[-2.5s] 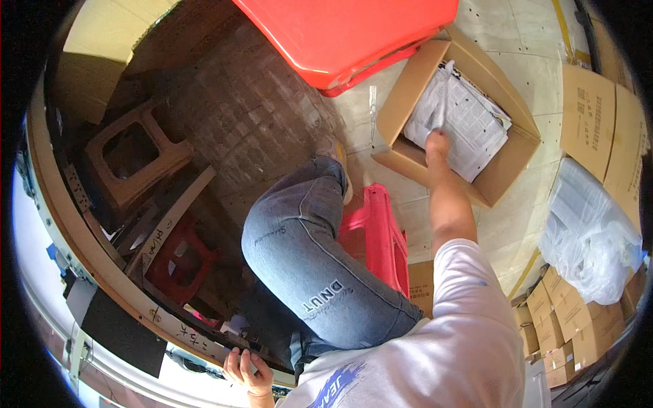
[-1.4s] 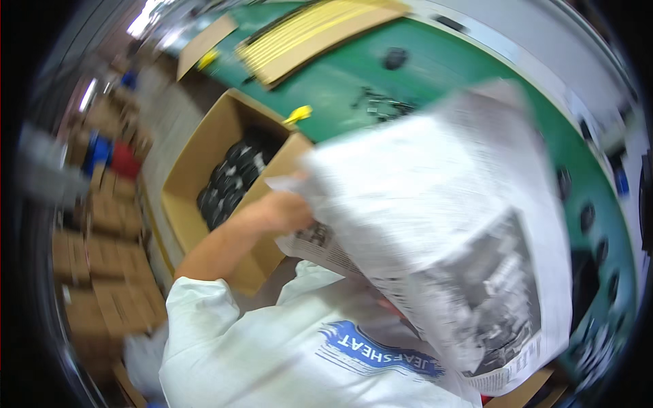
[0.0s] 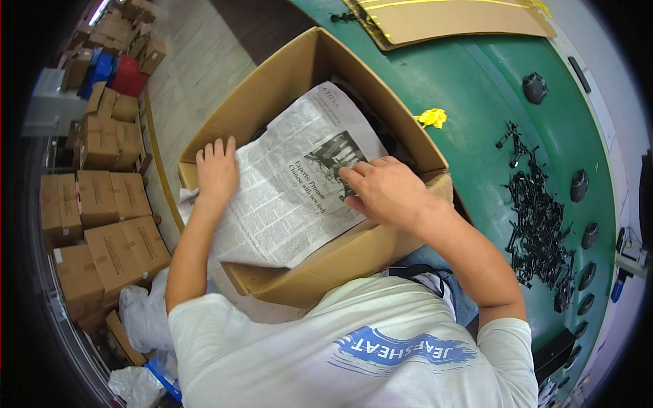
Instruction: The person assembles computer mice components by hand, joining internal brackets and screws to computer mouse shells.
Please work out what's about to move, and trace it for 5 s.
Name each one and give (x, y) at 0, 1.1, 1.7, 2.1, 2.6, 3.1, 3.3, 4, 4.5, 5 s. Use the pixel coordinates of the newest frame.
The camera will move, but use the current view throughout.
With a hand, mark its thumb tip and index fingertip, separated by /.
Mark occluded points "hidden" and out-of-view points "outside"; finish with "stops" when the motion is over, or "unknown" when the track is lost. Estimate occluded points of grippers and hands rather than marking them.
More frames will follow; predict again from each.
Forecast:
newspaper sheet: (291, 178) (315, 182) (438, 203) stops
black mouse shell: (535, 88) (535, 88) (535, 88) (535, 88) (523, 85) (562, 215) (568, 265) (562, 291) (558, 284) (558, 284)
long black plastic bracket: hidden hidden hidden hidden hidden (552, 289) (565, 291) (559, 293) (557, 283) (561, 282)
left hand: (240, 167)/(234, 146) (267, 173)/(245, 166) (264, 145)/(244, 129) (521, 91)/(514, 60) (524, 85)/(507, 55) (549, 164)/(554, 169) (561, 239)/(561, 231) (557, 293)/(560, 284) (554, 283)/(556, 275) (558, 291)/(560, 274)
right hand: (360, 204)/(360, 183) (419, 261)/(417, 252) (476, 302)/(477, 291) (527, 312)/(531, 306) (538, 304)/(545, 300) (550, 292)/(553, 291) (557, 302)/(558, 300) (556, 311)/(555, 307) (546, 302)/(549, 299) (554, 301)/(556, 300)

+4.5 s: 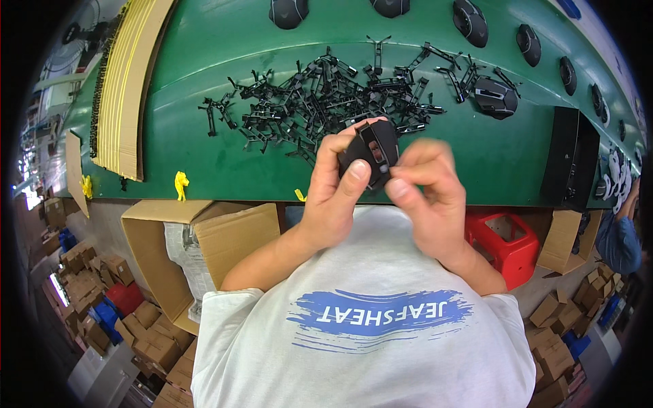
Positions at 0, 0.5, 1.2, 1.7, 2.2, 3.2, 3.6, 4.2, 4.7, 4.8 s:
black mouse shell: (369, 155) (376, 150) (389, 147) (338, 165) (366, 170) (322, 174) (344, 155) (353, 159) (321, 160) (324, 161)
handful of small black plastic parts: hidden hidden hidden hidden hidden hidden hidden hidden (596, 150) (588, 138)
left hand: (358, 164)/(364, 143) (375, 166)/(375, 129) (381, 174)/(364, 116) (295, 146)/(339, 123) (322, 146)/(362, 128) (286, 160)/(317, 133) (308, 137)/(341, 117) (317, 140)/(348, 121) (288, 144)/(315, 124) (291, 145)/(321, 125)
right hand: (390, 186)/(394, 176) (396, 176)/(417, 157) (378, 199)/(382, 184) (587, 147)/(589, 144) (567, 167)/(568, 160) (552, 183)/(559, 149) (551, 153)/(561, 130) (559, 137)/(564, 126) (592, 139)/(591, 139) (581, 128)/(582, 126)

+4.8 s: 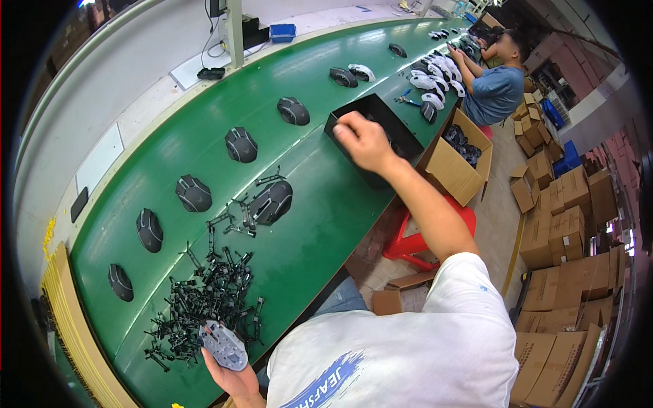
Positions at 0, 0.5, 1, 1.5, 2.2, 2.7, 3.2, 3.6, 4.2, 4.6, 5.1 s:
black mouse shell: (223, 345) (225, 344) (229, 343) (246, 328) (242, 330) (253, 334) (255, 336) (259, 336) (260, 342) (269, 341) (260, 352)
handful of small black plastic parts: (345, 133) (309, 192) (311, 207) stops
small black plastic clip: hidden hidden (313, 175) (263, 299) (242, 322) (239, 326) (241, 326) (245, 326) hidden hidden hidden
left hand: (201, 350)/(206, 326) (203, 350)/(206, 326) (205, 350)/(209, 324) (217, 333)/(228, 302) (216, 332)/(227, 307) (227, 330)/(238, 312) (233, 330)/(240, 317) (234, 332)/(244, 315) (239, 340)/(249, 314) (260, 352)/(262, 323) (237, 354)/(246, 326)
right hand: (339, 131)/(341, 126) (308, 193)/(308, 183) (317, 180)/(313, 172) (267, 298)/(255, 288) (250, 327)/(238, 318) (253, 327)/(248, 326) (252, 321)/(248, 322) (255, 325)/(249, 323) (252, 333)/(236, 316) (268, 348)/(243, 339) (257, 348)/(232, 335)

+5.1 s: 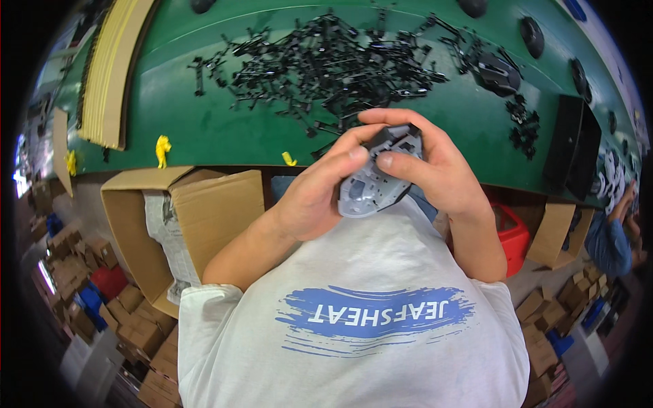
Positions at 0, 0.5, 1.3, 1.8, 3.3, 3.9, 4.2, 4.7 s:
black mouse shell: (379, 171) (141, 215) hidden hidden hidden hidden hidden hidden
black mouse shell: (203, 4) (203, 4) (203, 4) outside (357, 132) (388, 153) (390, 162) (385, 155)
long black plastic bracket: hidden hidden hidden hidden (430, 129) (454, 151) (412, 141) (400, 139)
left hand: (357, 146)/(391, 130) (137, 222)/(123, 195) (110, 187)/(102, 188) outside/(186, 8) (347, 129)/(361, 116) (403, 171)/(401, 135) (406, 196)/(399, 160) (383, 157)/(394, 132)
right hand: (382, 164)/(365, 120) (448, 100)/(434, 77) (504, 134)/(512, 123) (524, 135)/(528, 129) (438, 137)/(443, 128) (445, 158)/(439, 139) (418, 151)/(418, 108) (393, 173)/(408, 117)

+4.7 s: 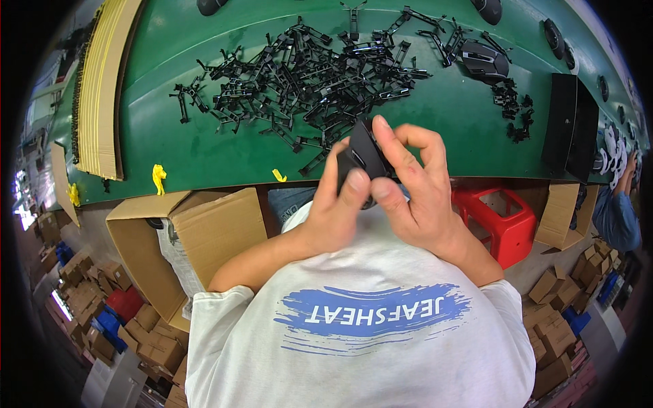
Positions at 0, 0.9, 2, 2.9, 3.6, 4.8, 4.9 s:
black mouse shell: (365, 163) (356, 166) (373, 149) (366, 159) (377, 166) (385, 202) (371, 201)
small black plastic clip: hidden hidden (455, 133) (361, 136) (374, 139) hidden hidden
left hand: (358, 169)/(371, 138) (391, 201)/(355, 114) (340, 113)/(395, 109) (339, 120)/(374, 122) (350, 127)/(388, 128) (368, 195)/(394, 163) (342, 194)/(373, 158)
right hand: (371, 184)/(379, 125) (387, 198)/(384, 164) (458, 141)/(462, 121) (379, 141)/(378, 132) (385, 147)/(388, 134) (372, 198)/(360, 154) (360, 196)/(348, 136)

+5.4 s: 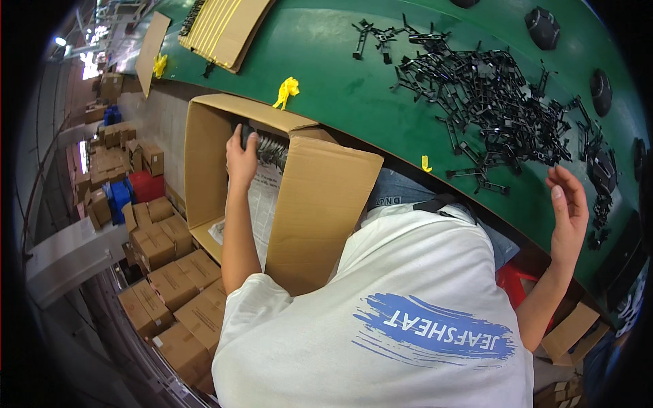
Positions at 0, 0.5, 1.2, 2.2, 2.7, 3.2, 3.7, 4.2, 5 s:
black mouse shell: outside outside outside (640, 227) (534, 191) (509, 204) (509, 200) stops
long black plastic bracket: hidden hidden (538, 204) (562, 208) (552, 193) (541, 192) (534, 194) (537, 188) (531, 207)
left hand: (252, 133)/(238, 124) (234, 108)/(210, 108) outside (393, 46)/(437, 32) (520, 159)/(537, 156) (519, 216)/(525, 201) (520, 216)/(524, 196) (530, 198)/(524, 190) (531, 247)/(543, 162)
right hand: (555, 188)/(556, 168) (531, 194)/(539, 186) (541, 196)/(546, 190) (556, 209)/(565, 189) (547, 214)/(558, 198) (527, 208)/(549, 205) (521, 213)/(539, 208) (526, 208)/(542, 202) (541, 239)/(554, 188)

